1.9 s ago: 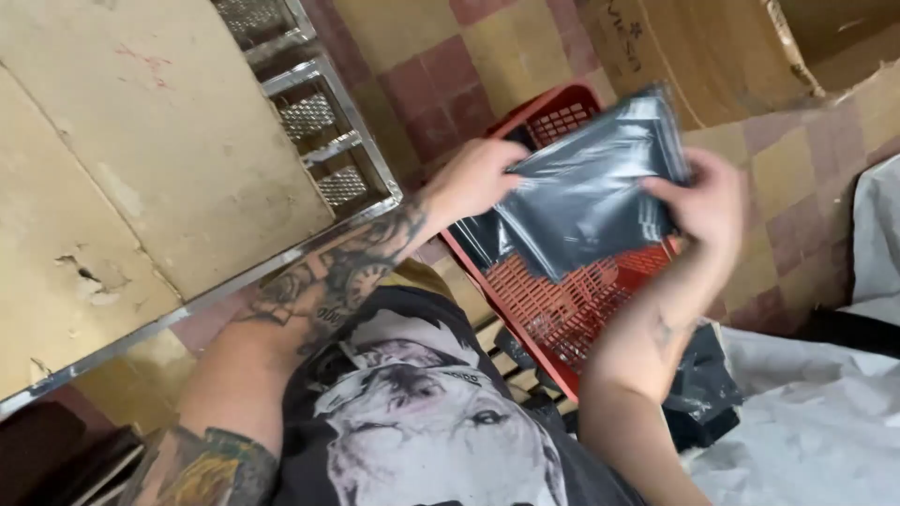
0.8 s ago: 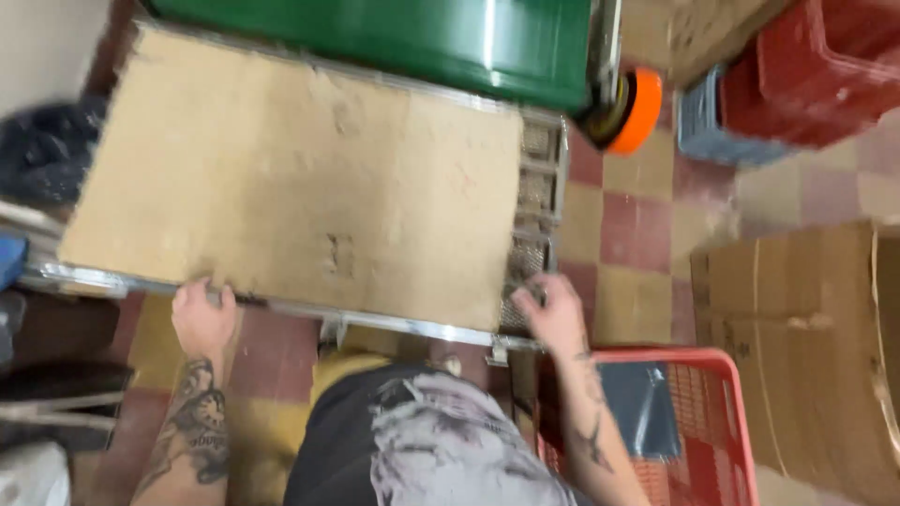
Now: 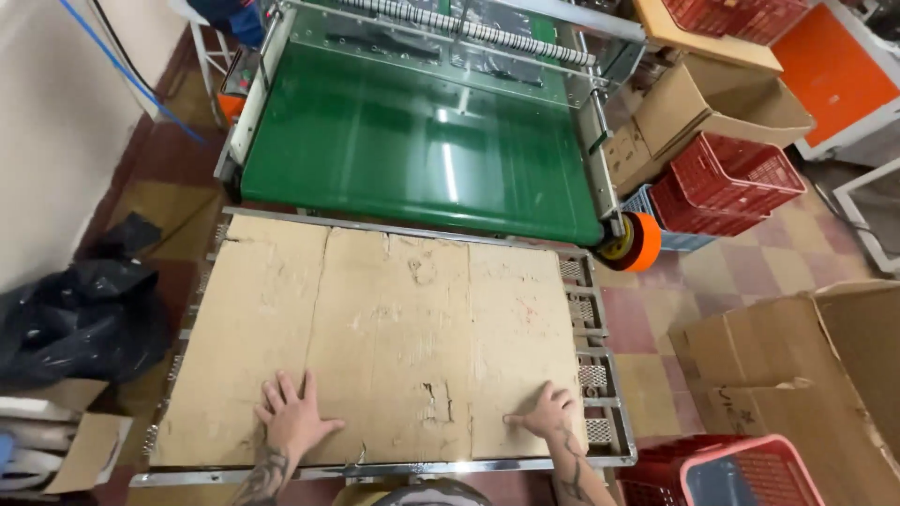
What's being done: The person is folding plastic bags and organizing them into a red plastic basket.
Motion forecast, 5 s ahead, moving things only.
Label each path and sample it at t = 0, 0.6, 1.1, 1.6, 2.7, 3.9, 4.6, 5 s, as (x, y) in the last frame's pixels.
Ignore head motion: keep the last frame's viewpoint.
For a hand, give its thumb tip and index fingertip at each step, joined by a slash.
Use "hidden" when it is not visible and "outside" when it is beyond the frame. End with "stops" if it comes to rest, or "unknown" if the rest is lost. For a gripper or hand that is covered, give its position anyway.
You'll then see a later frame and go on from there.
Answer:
dark gray plastic bag: (391, 39) (391, 39) (391, 39) (391, 39) (391, 39) (357, 221) (355, 341) (357, 330)
left hand: (346, 423)/(306, 370) (347, 423)/(307, 360) (349, 421)/(309, 358) (349, 423)/(309, 361) (381, 258)/(376, 261) (365, 305)/(334, 291) (274, 308)/(271, 318) (297, 307)/(278, 314)
right hand: (504, 418)/(555, 381) (507, 423)/(558, 387) (508, 419)/(557, 384) (506, 418)/(555, 382) (479, 237)/(481, 239) (423, 322)/(438, 300) (431, 294)/(438, 296) (414, 289)/(427, 284)

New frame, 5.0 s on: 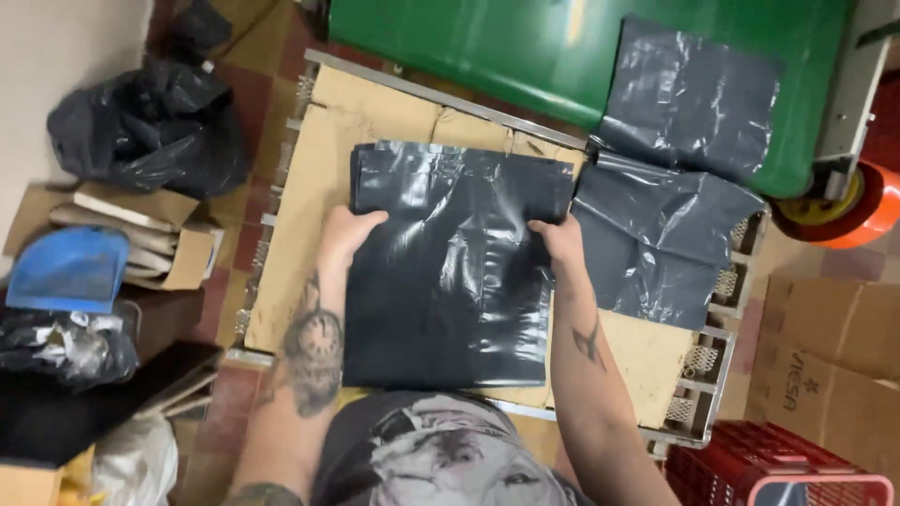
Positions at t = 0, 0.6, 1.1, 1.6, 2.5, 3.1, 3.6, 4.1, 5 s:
dark gray plastic bag: (453, 264) (455, 260) (444, 259) (483, 275) (489, 287) (391, 258) stops
dark gray plastic bag: (678, 171) (678, 171) (678, 171) (678, 171) (678, 171) (678, 171) (712, 269) (796, 451) (629, 275)
left hand: (388, 221)/(365, 216) (351, 250)/(371, 239) (370, 258)/(344, 227) (446, 334)/(445, 327) (450, 285)/(436, 256) (524, 301)/(525, 286) (649, 346)/(648, 337) outside (577, 217)/(564, 202)
right hand: (527, 221)/(542, 212) (551, 285)/(537, 284) (489, 265)/(534, 236) (448, 296)/(470, 262) (467, 258)/(460, 222) (564, 403)/(564, 390) (661, 421)/(636, 400) (695, 467)/(727, 456) (663, 271)/(687, 264)

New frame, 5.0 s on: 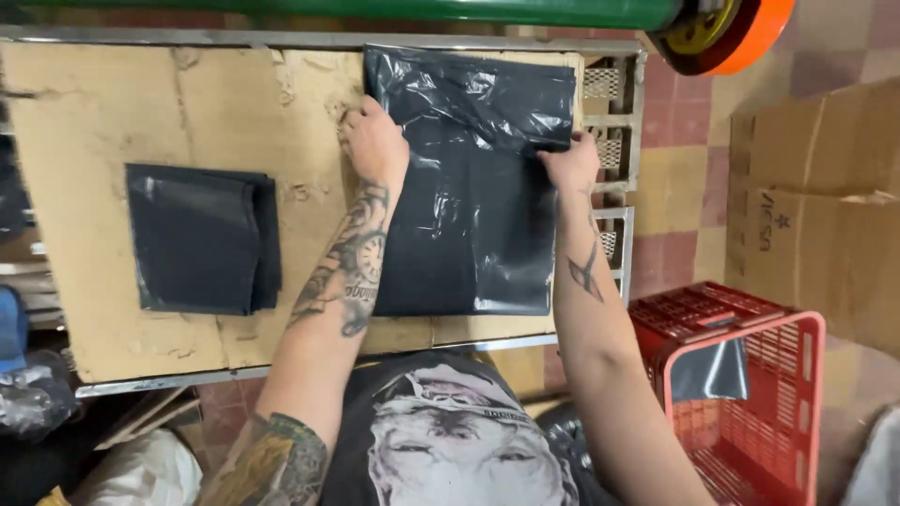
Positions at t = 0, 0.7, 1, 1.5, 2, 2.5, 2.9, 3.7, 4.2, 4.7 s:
dark gray plastic bag: (204, 239) (204, 239) (204, 239) (204, 239) (204, 239) (204, 239) (204, 239) (204, 239) (227, 270) (753, 389)
dark gray plastic bag: (468, 183) (464, 231) (467, 232) (465, 222) (488, 242) (491, 280) (247, 260) (208, 245) (236, 259) (743, 366)
left hand: (397, 131)/(372, 117) (386, 227)/(397, 229) (474, 224)/(474, 193) (410, 272)/(364, 259) (501, 321)/(499, 304) (447, 284)/(421, 252) (194, 324)/(193, 314) (219, 274)/(151, 262) (200, 272)/(158, 254) (642, 353)/(644, 326)
right hand: (540, 158)/(567, 142) (556, 253)/(542, 232) (491, 229)/(482, 192) (416, 203)/(453, 169) (560, 223)/(568, 208) (501, 241)/(512, 223) (242, 226)/(225, 180) (184, 250)/(151, 169) (234, 254)/(239, 218) (814, 442)/(864, 434)

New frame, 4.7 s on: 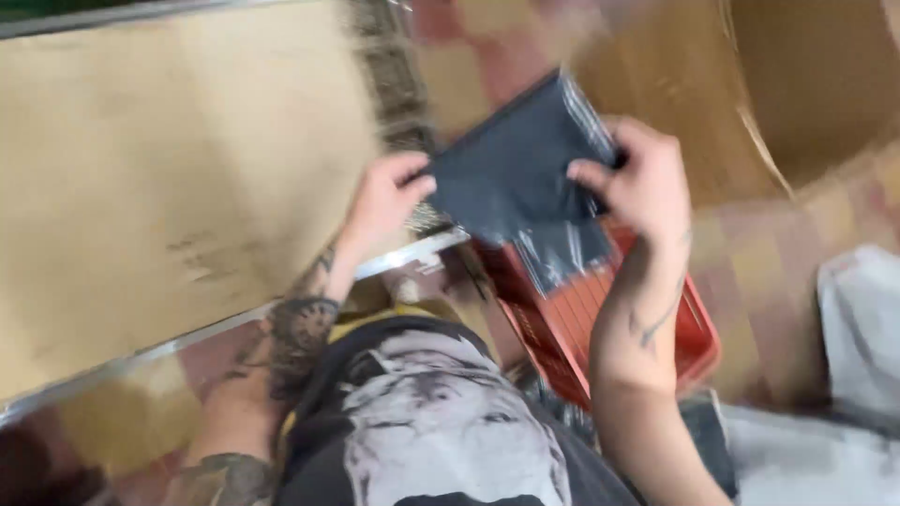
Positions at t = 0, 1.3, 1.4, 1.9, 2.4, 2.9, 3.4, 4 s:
dark gray plastic bag: (520, 162) (558, 232) stops
left hand: (432, 183)/(427, 161) (244, 387)/(229, 381) (199, 382)/(187, 379) (90, 302)/(34, 277) (62, 286)/(27, 270) (34, 334)/outside (65, 332)/outside (36, 340)/outside
right hand: (561, 172)/(588, 143) (400, 250)/(399, 226) (363, 255)/(366, 222) (319, 248)/(345, 202) (320, 226)/(349, 195) (313, 243)/(342, 190) (318, 245)/(333, 202) (314, 237)/(343, 180)

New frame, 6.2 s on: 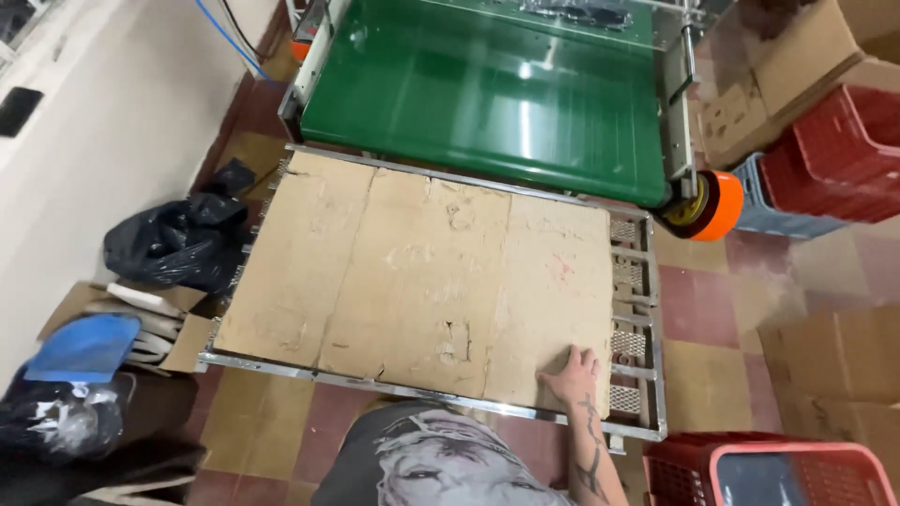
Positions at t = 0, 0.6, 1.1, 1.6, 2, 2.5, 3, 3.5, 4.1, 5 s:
dark gray plastic bag: (574, 11) (574, 11) (574, 11) (574, 11) (517, 69) (559, 180) (596, 341) outside (554, 280) (540, 272)
dark gray plastic bag: outside outside outside outside (399, 72) (395, 188) stops
right hand: (537, 376)/(574, 348) (539, 378)/(576, 348) (537, 289)/(539, 292) (539, 197)/(529, 200) (570, 182)/(555, 192) (620, 268)/(613, 262) (600, 446)/(627, 450) outside (612, 294)/(622, 294) (620, 296)/(618, 277)

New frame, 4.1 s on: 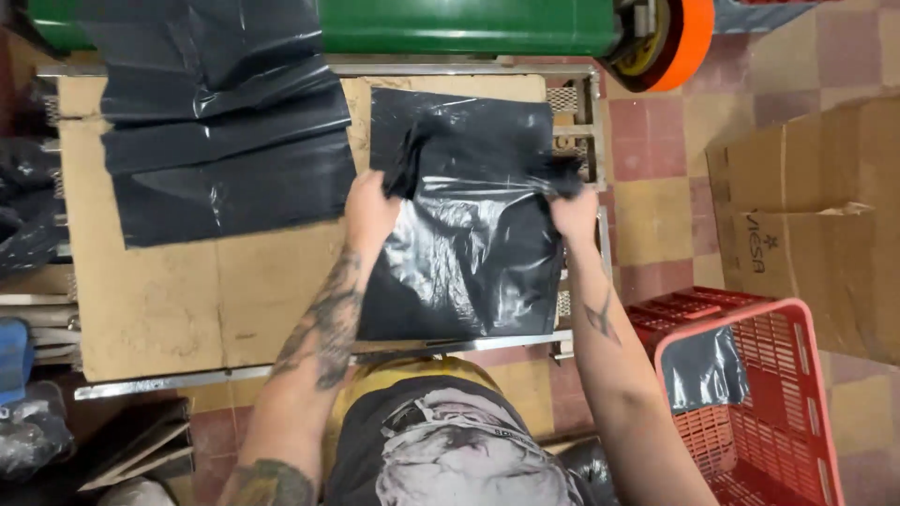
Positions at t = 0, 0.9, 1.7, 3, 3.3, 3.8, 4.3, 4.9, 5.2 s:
dark gray plastic bag: (464, 218) (447, 187) (464, 240) (501, 251) (500, 257) (500, 241) stops
dark gray plastic bag: (222, 112) (222, 112) (222, 112) (222, 112) (222, 112) (210, 141) (216, 271) (242, 412) (213, 331)
left hand: (397, 197)/(391, 184) (385, 198)/(395, 168) (458, 218)/(458, 193) (514, 287)/(515, 270) (441, 310)/(438, 305) (281, 197)/(283, 169) (315, 380)/(310, 355) (217, 491)/(199, 464) (108, 363)/(123, 329)
right hand: (547, 191)/(559, 186) (554, 198)/(551, 174) (482, 234)/(473, 196) (470, 235)/(461, 208) (466, 242)/(460, 211) (364, 355)/(375, 346) (340, 301)/(362, 282) (427, 425)/(429, 417) (378, 307)/(373, 285)

